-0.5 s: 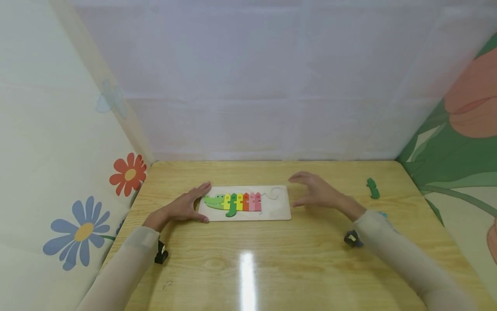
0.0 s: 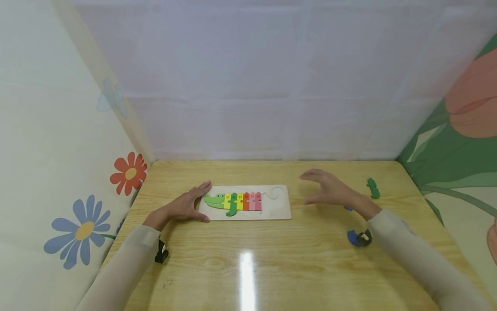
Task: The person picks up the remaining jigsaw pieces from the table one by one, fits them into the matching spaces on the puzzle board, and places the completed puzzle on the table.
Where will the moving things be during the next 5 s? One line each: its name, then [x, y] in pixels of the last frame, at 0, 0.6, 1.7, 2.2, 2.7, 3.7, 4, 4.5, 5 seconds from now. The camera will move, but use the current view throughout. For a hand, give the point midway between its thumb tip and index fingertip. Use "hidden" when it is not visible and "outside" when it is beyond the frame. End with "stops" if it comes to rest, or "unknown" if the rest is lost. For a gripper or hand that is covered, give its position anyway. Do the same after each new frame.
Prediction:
right hand: [294, 190] [308, 188] [335, 185] [347, 186] [356, 188] [364, 190] stops

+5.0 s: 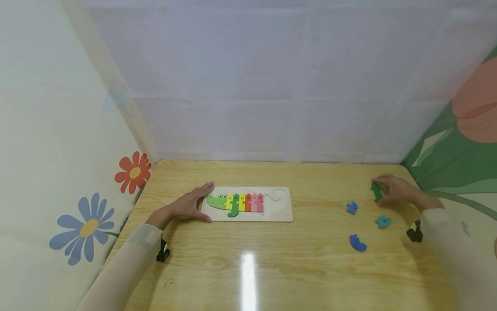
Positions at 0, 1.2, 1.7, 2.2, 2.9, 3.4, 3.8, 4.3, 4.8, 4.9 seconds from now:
dark green crocodile leg puzzle piece: [377, 191] [377, 190] [375, 189] [371, 187] [364, 186] [357, 186] [351, 187] [342, 188] [335, 189] [334, 190]
right hand: [366, 193] [364, 191] [363, 191] [359, 189] [352, 188] [345, 187] [337, 188] [330, 188] [324, 190] [322, 190]

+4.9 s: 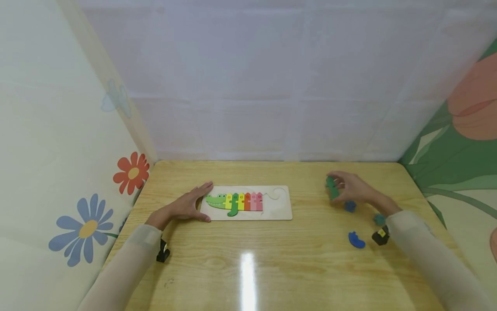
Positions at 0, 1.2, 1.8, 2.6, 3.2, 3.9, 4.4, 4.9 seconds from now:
dark green crocodile leg puzzle piece: [332, 188] [318, 195] [309, 196] [297, 198] [289, 199] [280, 200] [275, 201] [269, 202]
right hand: [321, 189] [307, 197] [298, 197] [286, 199] [277, 200] [267, 202] [262, 203] [258, 203]

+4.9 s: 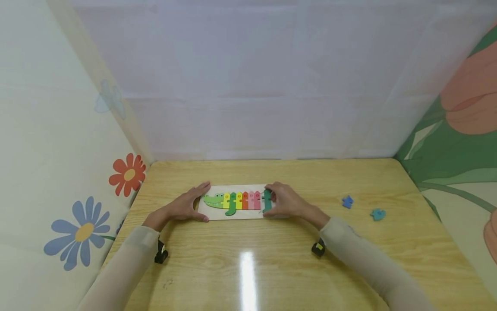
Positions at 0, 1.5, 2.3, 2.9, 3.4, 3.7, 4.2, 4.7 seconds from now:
right hand: [255, 202] [252, 204] [252, 204] [253, 203] [258, 198] [265, 196] [276, 196] [288, 195]

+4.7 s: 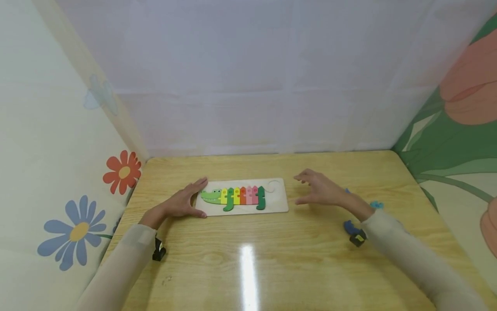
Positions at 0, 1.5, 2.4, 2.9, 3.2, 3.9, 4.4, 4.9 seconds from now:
right hand: [286, 190] [319, 182] [331, 185] [335, 189] [337, 191] [338, 194] stops

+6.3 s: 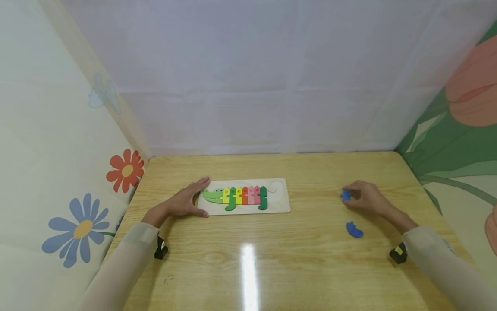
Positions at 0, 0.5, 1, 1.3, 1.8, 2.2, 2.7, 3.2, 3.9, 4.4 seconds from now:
small blue puzzle piece: [346, 195] [344, 196] [341, 190] [337, 187] [328, 185] [321, 184] [313, 184] [304, 184] [293, 188] [288, 191]
right hand: [336, 196] [334, 197] [331, 192] [327, 188] [319, 184] [312, 184] [303, 185] [295, 185] [283, 190] [278, 192]

